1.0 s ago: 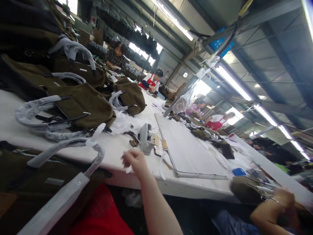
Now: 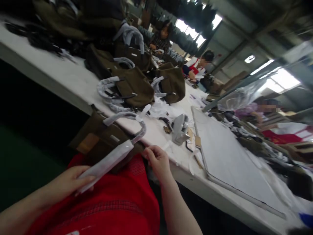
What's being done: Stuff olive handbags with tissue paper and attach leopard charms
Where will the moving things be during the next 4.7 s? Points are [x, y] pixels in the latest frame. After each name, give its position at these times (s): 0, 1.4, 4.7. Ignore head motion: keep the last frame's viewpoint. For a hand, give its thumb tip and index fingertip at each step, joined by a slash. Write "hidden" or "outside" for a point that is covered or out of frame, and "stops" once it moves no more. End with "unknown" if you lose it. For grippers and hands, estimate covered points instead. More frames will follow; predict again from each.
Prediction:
right hand: [147, 150]/[145, 155] [96, 178]/[97, 182] [138, 109]/[134, 97]

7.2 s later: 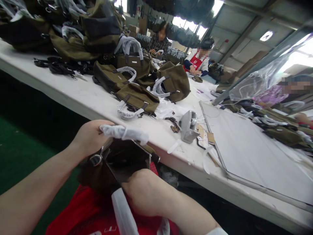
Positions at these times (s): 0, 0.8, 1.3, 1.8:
olive handbag with wrapped handles: [115, 166] [115, 162] [110, 152] [112, 131]
coiled dark shoulder strap: hidden hidden [122, 152] [108, 135]
left hand: [114, 130]/[115, 133] [121, 139]/[123, 141] [118, 134]/[118, 136] [98, 140]/[101, 112]

